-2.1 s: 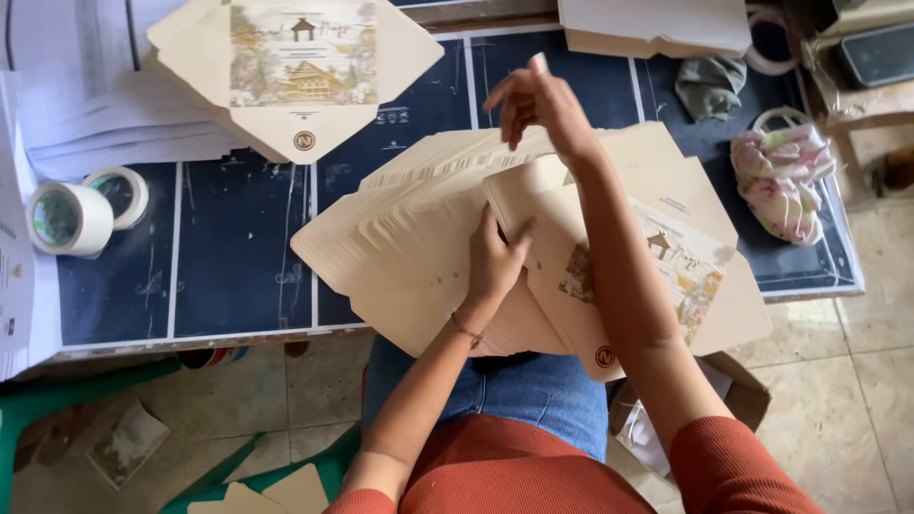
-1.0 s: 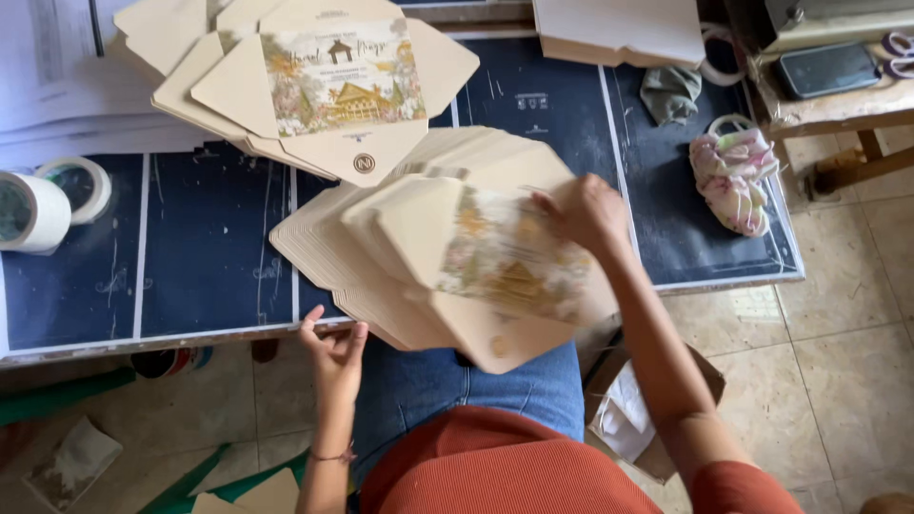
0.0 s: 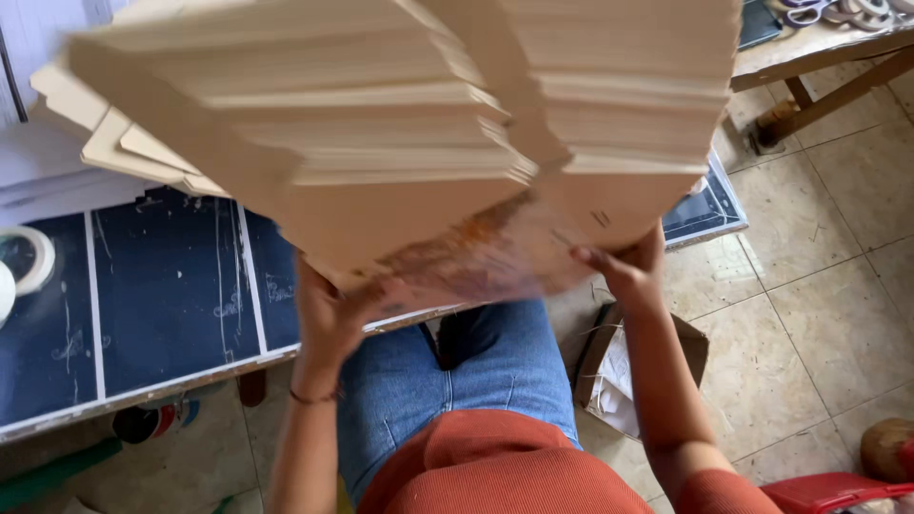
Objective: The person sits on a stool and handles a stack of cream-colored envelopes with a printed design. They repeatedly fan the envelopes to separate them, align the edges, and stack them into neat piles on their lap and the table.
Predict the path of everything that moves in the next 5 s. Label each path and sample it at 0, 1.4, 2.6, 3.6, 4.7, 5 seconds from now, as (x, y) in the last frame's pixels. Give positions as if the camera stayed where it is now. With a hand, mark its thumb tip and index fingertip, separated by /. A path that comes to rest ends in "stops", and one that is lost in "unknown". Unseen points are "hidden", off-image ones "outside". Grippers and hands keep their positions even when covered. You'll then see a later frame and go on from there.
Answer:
thick stack of cream printed envelopes: (121, 128) (121, 128) (177, 70) (393, 245) (388, 179) (396, 189)
smaller stack of cream printed envelopes: (443, 150) (230, 218) (89, 343) stops
left hand: (405, 284)/(343, 226) (174, 282)/(108, 272) (163, 82)/(149, 128) (323, 279)/(329, 261) (330, 266)/(264, 212) (331, 271)/(235, 196)
right hand: (577, 257)/(618, 200) (388, 230)/(397, 224) (251, 124)/(270, 151) (531, 199)/(466, 244) (529, 233)/(539, 152) (536, 248)/(529, 189)

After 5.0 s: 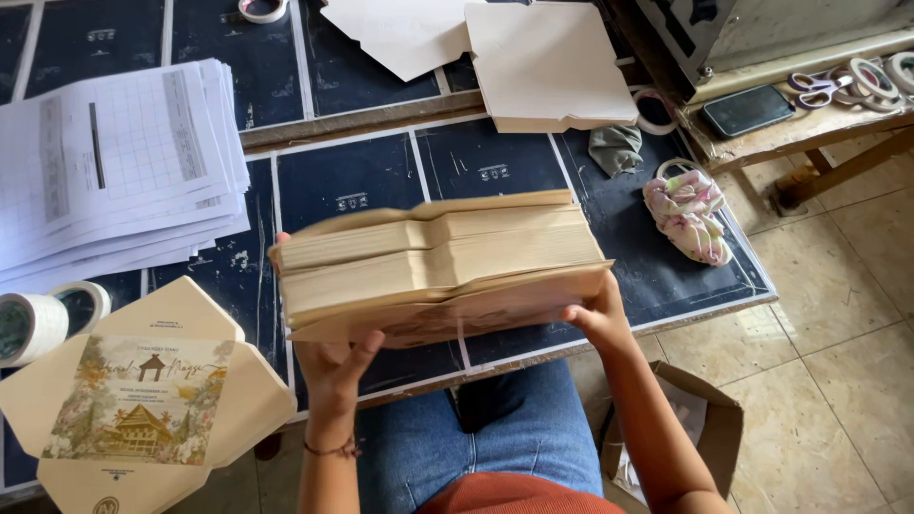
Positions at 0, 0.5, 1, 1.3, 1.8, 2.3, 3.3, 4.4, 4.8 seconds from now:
thick stack of cream printed envelopes: (443, 271) (438, 286) (444, 289) (447, 286) (441, 281) (443, 283) (459, 302) (471, 299) (488, 298)
left hand: (380, 347)/(298, 274) (375, 330)/(285, 261) (375, 340)/(290, 256) (374, 327)/(286, 245) (380, 344)/(312, 257) (298, 288)/(284, 286) (335, 326)/(333, 330) (344, 325)/(334, 314) (374, 320)/(344, 300)
right hand: (570, 324)/(560, 264) (552, 318)/(569, 248) (544, 327)/(553, 305) (549, 335)/(558, 279) (532, 329)/(541, 311) (516, 247)/(543, 239) (455, 305)/(453, 261) (489, 281)/(481, 253) (515, 278)/(505, 249)

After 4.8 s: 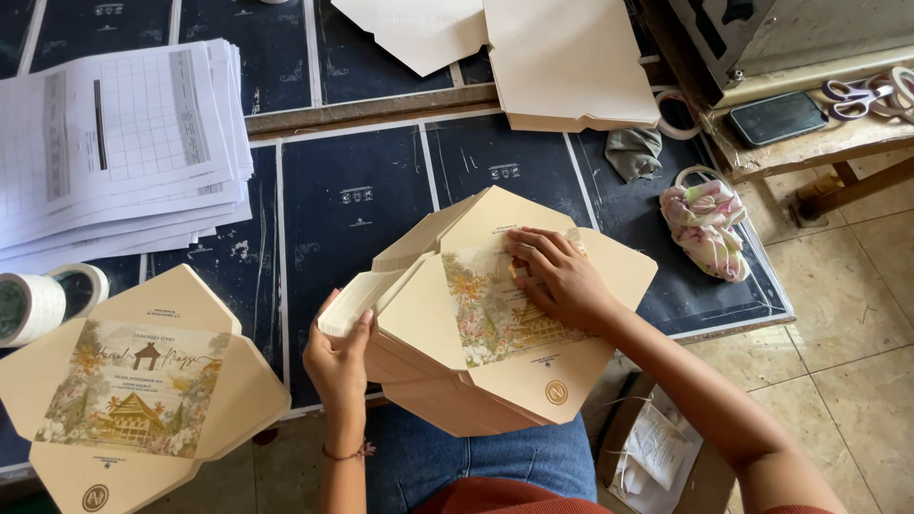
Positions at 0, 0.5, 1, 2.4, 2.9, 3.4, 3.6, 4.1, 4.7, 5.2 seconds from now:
thick stack of cream printed envelopes: (488, 311) (499, 309) (521, 311) (522, 304) (523, 304) (515, 306) (512, 308) (517, 306) (513, 307) (521, 306)
left hand: (369, 323)/(339, 300) (386, 337)/(365, 336) (401, 329)/(379, 318) (386, 317)/(372, 308) (370, 333)/(370, 287) (376, 332)/(377, 274) (375, 332)/(378, 274) (348, 322)/(337, 265) (393, 335)/(383, 276) (363, 321)/(349, 263)
right hand: (518, 287)/(510, 256) (528, 286)/(523, 259) (520, 264)/(523, 239) (377, 237)/(358, 243) (385, 209)/(416, 246) (387, 209)/(418, 247) (387, 209)/(418, 246) (383, 229)/(366, 253) (400, 202)/(385, 261) (384, 234)/(370, 260)

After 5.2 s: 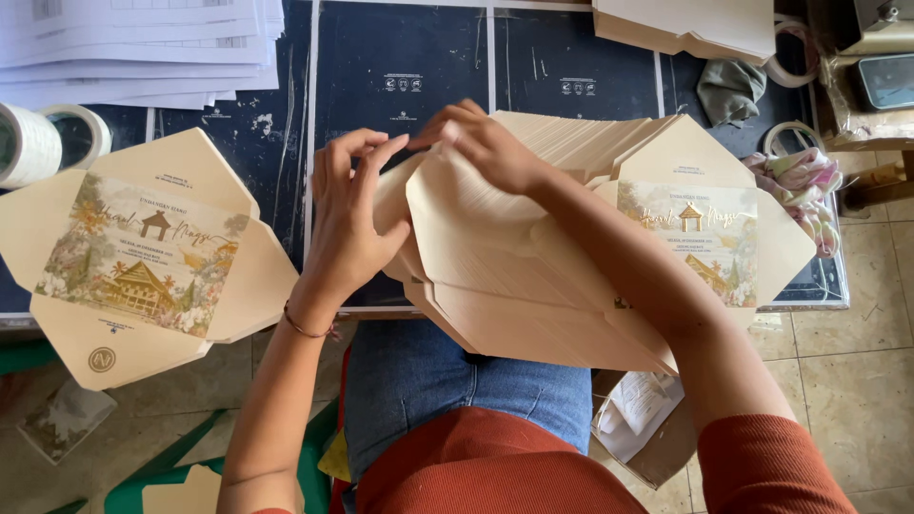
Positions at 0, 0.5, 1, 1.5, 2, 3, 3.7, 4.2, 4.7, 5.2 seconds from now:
left hand: (411, 225)/(412, 153) (455, 249)/(448, 196) (440, 241)/(436, 205) (461, 251)/(446, 197) (454, 242)/(450, 201) (466, 247)/(460, 211) (479, 248)/(464, 202) (474, 244)/(468, 205) (450, 223)/(450, 204) (477, 242)/(471, 207)
right hand: (455, 125)/(426, 156) (470, 106)/(451, 172) (472, 104)/(444, 170) (467, 115)/(446, 180) (470, 107)/(449, 173) (467, 107)/(465, 175) (463, 114)/(464, 182) (468, 110)/(471, 180) (455, 134)/(455, 189) (462, 119)/(481, 184)

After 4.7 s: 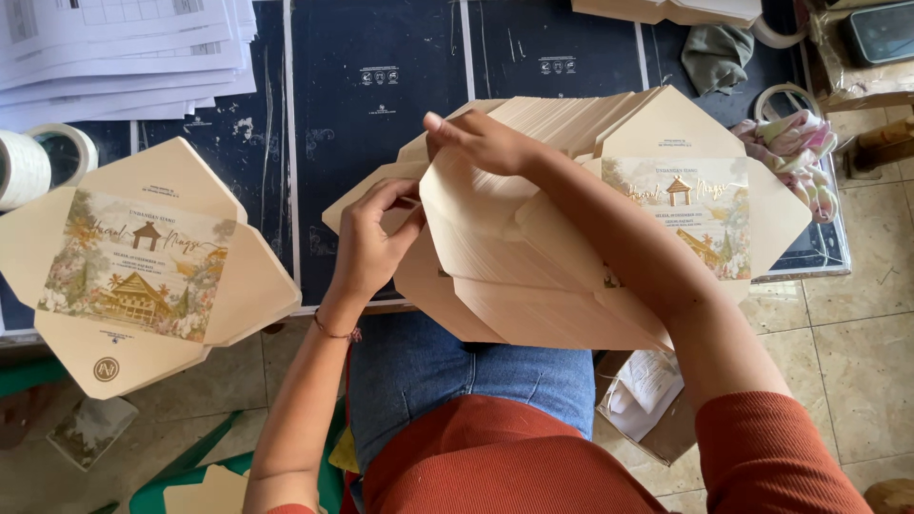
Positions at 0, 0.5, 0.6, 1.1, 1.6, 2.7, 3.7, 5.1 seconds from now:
left hand: (428, 217)/(427, 197) (455, 233)/(447, 198) (455, 231)/(448, 201) (443, 230)/(437, 205) (444, 233)/(439, 210) (455, 230)/(450, 202) (461, 234)/(455, 206) (464, 235)/(455, 205)
right hand: (425, 126)/(434, 182) (431, 111)/(458, 175) (431, 111)/(459, 175) (433, 108)/(457, 176) (433, 111)/(454, 179) (430, 118)/(465, 177) (433, 117)/(463, 181) (430, 127)/(464, 190)

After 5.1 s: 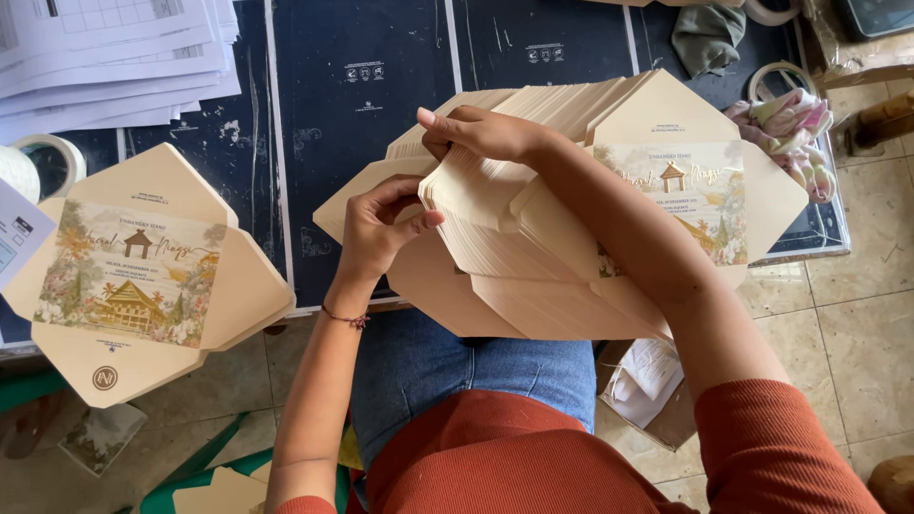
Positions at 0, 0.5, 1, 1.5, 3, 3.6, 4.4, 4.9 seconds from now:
left hand: (452, 228)/(442, 198) (442, 223)/(439, 205) (445, 220)/(445, 194) (457, 231)/(448, 192) (465, 231)/(458, 201) (460, 223)/(458, 198) (465, 224)/(461, 201) (466, 224)/(463, 193)
right hand: (412, 120)/(451, 182) (412, 120)/(449, 182) (416, 127)/(459, 185) (417, 122)/(463, 181) (420, 130)/(473, 180) (426, 136)/(476, 189) (430, 132)/(484, 174) (434, 138)/(484, 181)

